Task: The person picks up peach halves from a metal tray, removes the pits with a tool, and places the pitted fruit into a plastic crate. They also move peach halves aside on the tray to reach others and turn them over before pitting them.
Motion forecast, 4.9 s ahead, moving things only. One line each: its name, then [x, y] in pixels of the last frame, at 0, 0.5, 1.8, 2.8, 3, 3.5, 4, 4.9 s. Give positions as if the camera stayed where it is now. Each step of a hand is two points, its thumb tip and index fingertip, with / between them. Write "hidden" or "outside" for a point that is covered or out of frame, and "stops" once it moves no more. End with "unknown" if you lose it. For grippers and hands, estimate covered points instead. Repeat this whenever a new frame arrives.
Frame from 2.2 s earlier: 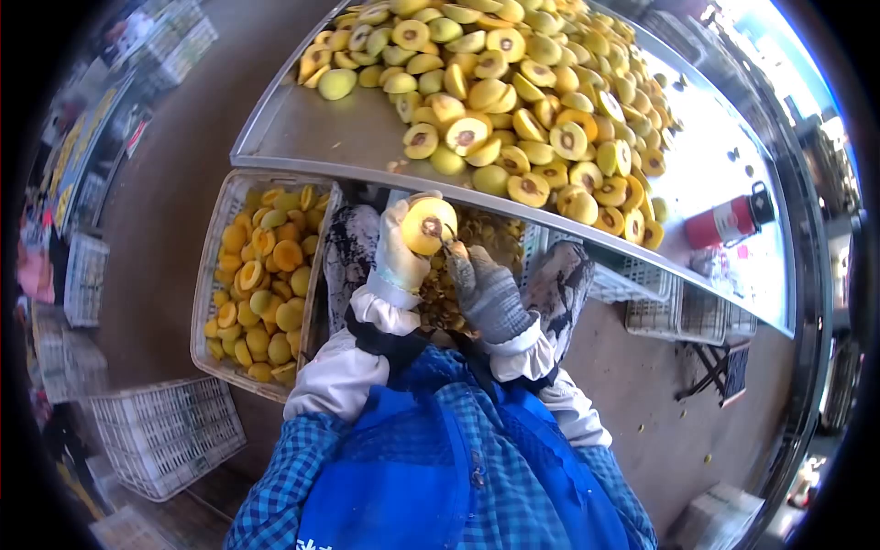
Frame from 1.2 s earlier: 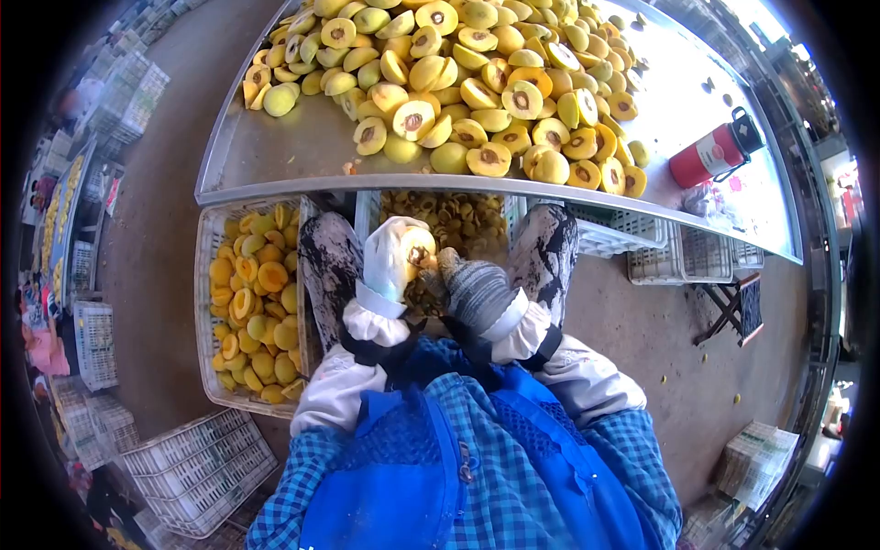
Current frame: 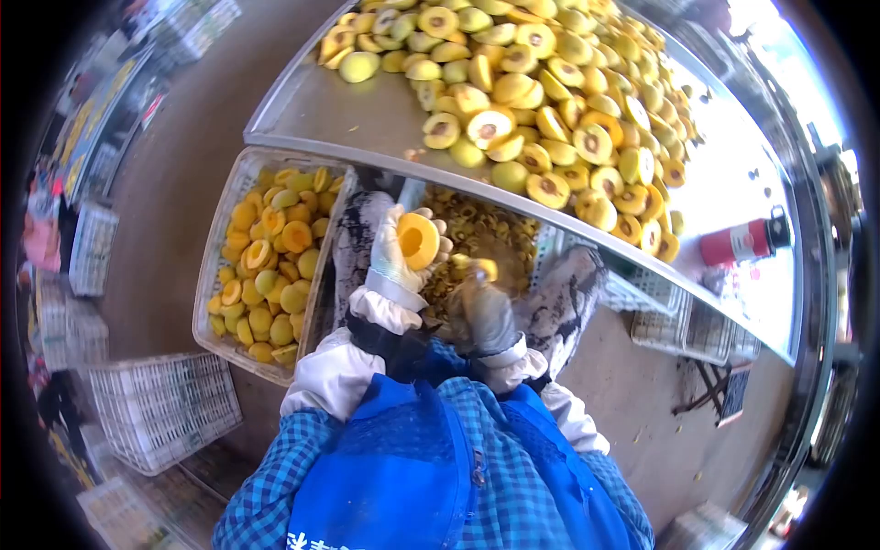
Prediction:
wooden-handled pitting tool: [477, 272] [460, 285] [528, 244] [465, 208] [457, 252] [504, 213] [489, 258] [495, 273]
yellow peach half: [417, 241] [233, 214] hidden hidden hidden hidden hidden hidden
greenish peach half: [359, 66] [359, 66] [359, 66] [427, 181] [446, 193] [474, 229] [454, 225] [490, 248]
left hand: [398, 206]/[424, 215] [245, 216]/[230, 216] [407, 153]/[413, 108] [401, 146]/[436, 143] [425, 158]/[462, 159] [461, 198]/[488, 198] [429, 193]/[457, 189] [481, 218]/[494, 222]
right hand: [456, 290]/[450, 300] [462, 300]/[465, 296] [527, 266]/[510, 272] [467, 229]/[461, 233] [461, 260]/[448, 260] [487, 230]/[505, 201] [472, 269]/[485, 262] [490, 286]/[477, 281]

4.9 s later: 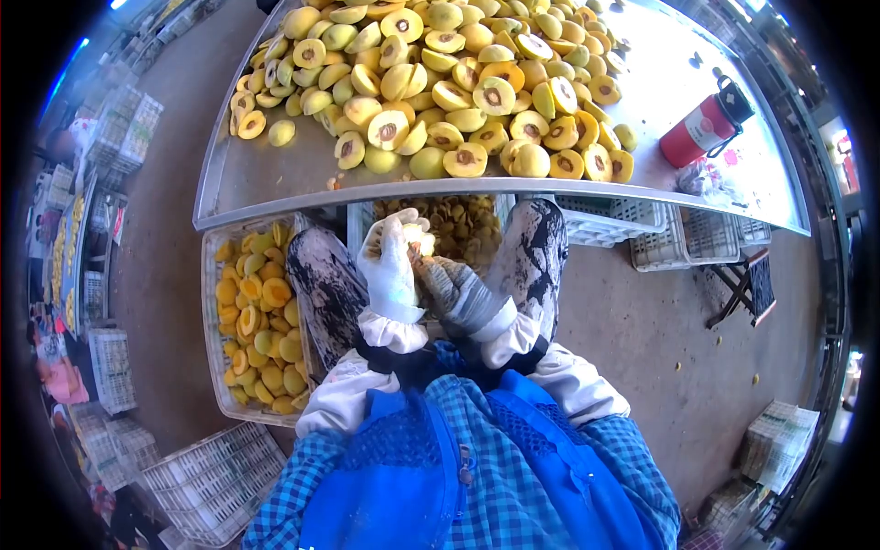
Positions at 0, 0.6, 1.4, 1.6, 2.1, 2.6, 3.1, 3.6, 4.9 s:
wooden-handled pitting tool: [425, 264] [438, 287] [453, 237] [474, 46] outside outside [337, 5] outside [316, 55]
greenish peach half: [415, 242] [404, 260] hidden hidden hidden hidden hidden hidden hidden
heap of peach halves: [429, 76] [429, 76] [429, 76] [429, 76] [414, 56] [423, 74] [392, 110] [395, 100] [389, 68]
left hand: [390, 219]/[409, 217] [427, 249]/[439, 248] [252, 348]/[233, 343] [189, 183]/[171, 164] outside outside [315, 45]/[313, 27] outside [275, 67]/[257, 51]
right hand: [421, 278]/[414, 277] [425, 298]/[416, 315] [440, 256]/[443, 242] [480, 71]/[475, 51] outside outside [333, 16]/[348, 8] outside [326, 66]/[326, 49]

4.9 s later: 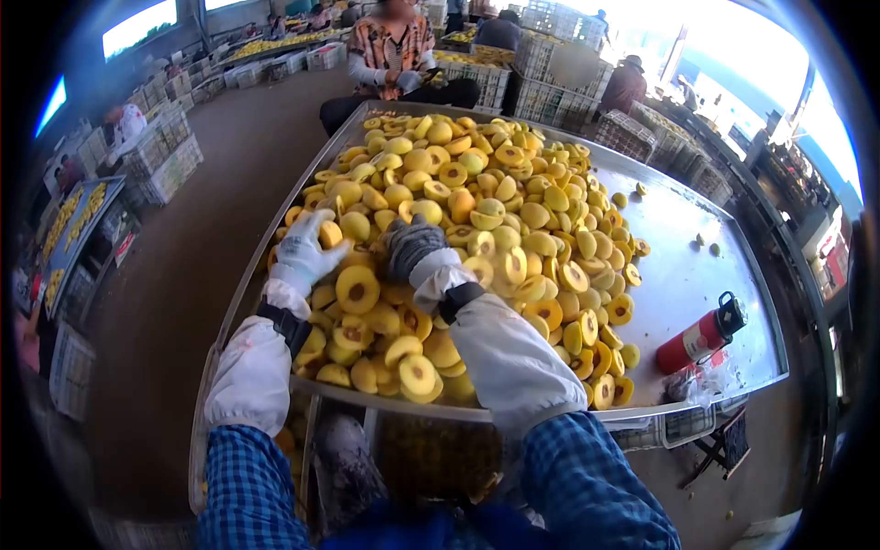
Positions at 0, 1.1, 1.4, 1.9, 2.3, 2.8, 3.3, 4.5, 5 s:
wooden-handled pitting tool: [384, 243] [489, 386] [513, 402] [476, 412] [480, 447] [468, 445] [443, 465] [442, 457] [446, 473]
heap of peach halves: [433, 254] [408, 256] [407, 261] [417, 274] [443, 282] stops
yellow peach half: hidden hidden hidden hidden [365, 291] [353, 333] [408, 442] [438, 457] [420, 464]
left hand: [345, 245]/[330, 217] [334, 309]/[307, 271] [288, 300]/[268, 283] [293, 310]/[280, 299] [380, 300]/[343, 267] [340, 321]/[359, 316] [382, 422]/[413, 413] [434, 442]/[444, 434] [394, 435]/[429, 442]
right hand: [391, 262]/[394, 240] [470, 385]/[471, 382] [493, 406]/[492, 400] [457, 417]/[459, 409] [469, 451]/[465, 436] [461, 456]/[465, 443] [438, 478]/[454, 467] [441, 475]/[441, 466] [443, 482]/[456, 477]

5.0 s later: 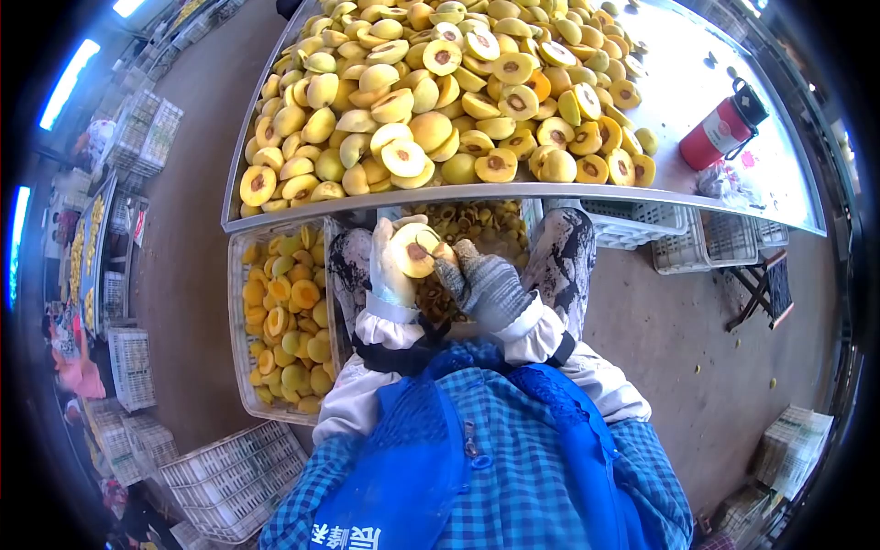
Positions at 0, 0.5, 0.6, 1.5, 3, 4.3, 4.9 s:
wooden-handled pitting tool: [443, 253] [441, 269] [445, 270] [462, 290] [432, 263] [475, 244] [414, 205]
yellow peach half: [415, 250] [426, 260] [429, 261] [443, 286] [337, 287] hidden hidden
yellow peach half: hidden hidden hidden hidden hidden [309, 119] [395, 199]
left hand: [380, 220]/[421, 223] [397, 228]/[432, 236] [401, 227]/[434, 237] [457, 257]/[462, 271] [301, 270]/[327, 263] [283, 118]/[315, 111] [350, 185]/[389, 167]
right hand: [440, 263]/[458, 259] [438, 278]/[458, 272] [442, 277]/[461, 274] [457, 295]/[459, 293] [434, 298]/[436, 303] [467, 244]/[466, 248] [417, 222]/[426, 207]

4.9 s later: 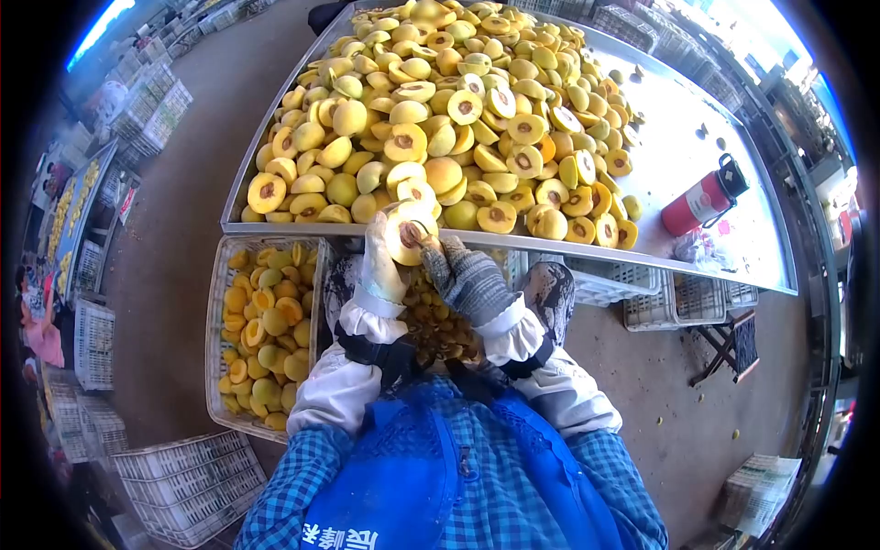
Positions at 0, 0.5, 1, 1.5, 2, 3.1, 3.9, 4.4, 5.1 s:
wooden-handled pitting tool: [428, 242] [427, 263] [451, 291] [446, 304] [444, 321] [434, 324] [476, 292] [444, 259] [431, 277]
yellow peach half: [410, 234] [418, 251] [437, 283] [430, 287] [416, 283] hidden hidden hidden hidden
yellow peach half: [417, 194] [417, 194] [417, 194] [417, 194] [417, 194] [417, 194] [421, 207] [395, 224] [417, 264]
left hand: [372, 214]/[408, 203] [390, 238]/[408, 228] [440, 254]/[453, 260] [438, 281]/[446, 271] [392, 257]/[425, 257] [392, 185]/[385, 152] [433, 208]/[419, 179] [392, 220]/[391, 204] [392, 239]/[412, 235]
right hand: [430, 259]/[437, 246] [430, 287]/[425, 260] [453, 286]/[443, 308] [444, 321]/[436, 319] [451, 316]/[434, 329] [432, 324]/[434, 332] [473, 293]/[468, 299] [448, 277]/[448, 261] [432, 292]/[443, 287]

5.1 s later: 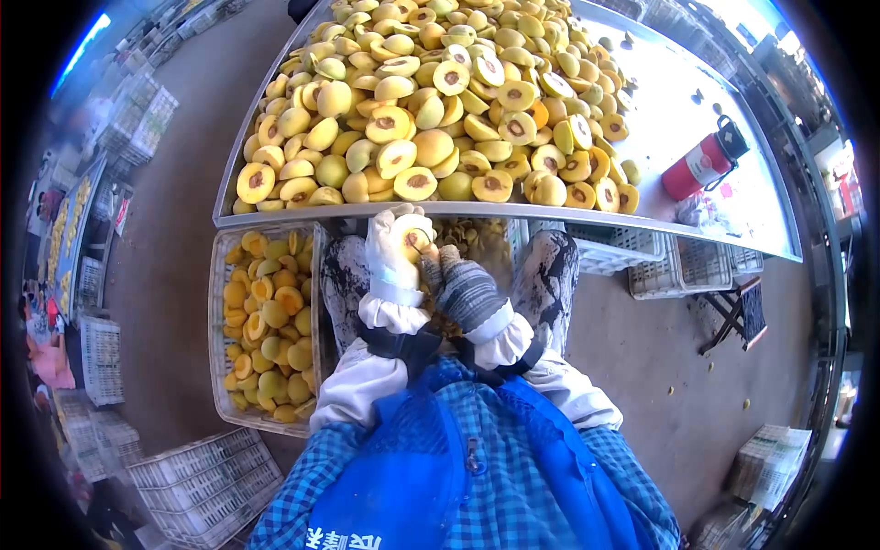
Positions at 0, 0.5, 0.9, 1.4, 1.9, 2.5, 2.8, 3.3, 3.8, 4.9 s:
wooden-handled pitting tool: [428, 252] [427, 262] [427, 278] [434, 289] [454, 231] [413, 239] [411, 255] [443, 280] [479, 245] [456, 258]
yellow peach half: [413, 239] [420, 248] [427, 258] hidden hidden hidden hidden hidden hidden hidden
yellow peach half: [396, 158] [396, 158] [396, 158] [396, 158] [384, 157] [400, 218] [409, 231] hidden hidden hidden
yellow peach half: [415, 183] [415, 183] [415, 183] [415, 183] [415, 183] [415, 183] [415, 183] [415, 183] [435, 174] [448, 241]
left hand: [384, 215]/[404, 209] [382, 215]/[413, 223] [388, 218]/[420, 234] [381, 169]/[364, 139] [390, 160]/[378, 145] [359, 198]/[393, 196] [373, 207]/[413, 209] [352, 193]/[321, 176] [444, 179]/[431, 159] [428, 200]/[445, 215]
right hand: [429, 267]/[441, 261] [429, 284]/[432, 270] [434, 273]/[425, 305] [433, 283]/[445, 293] [452, 248]/[452, 237] [417, 251]/[421, 246] [421, 257]/[412, 283] [440, 273]/[453, 286] [476, 256]/[474, 250] [454, 272]/[443, 267]

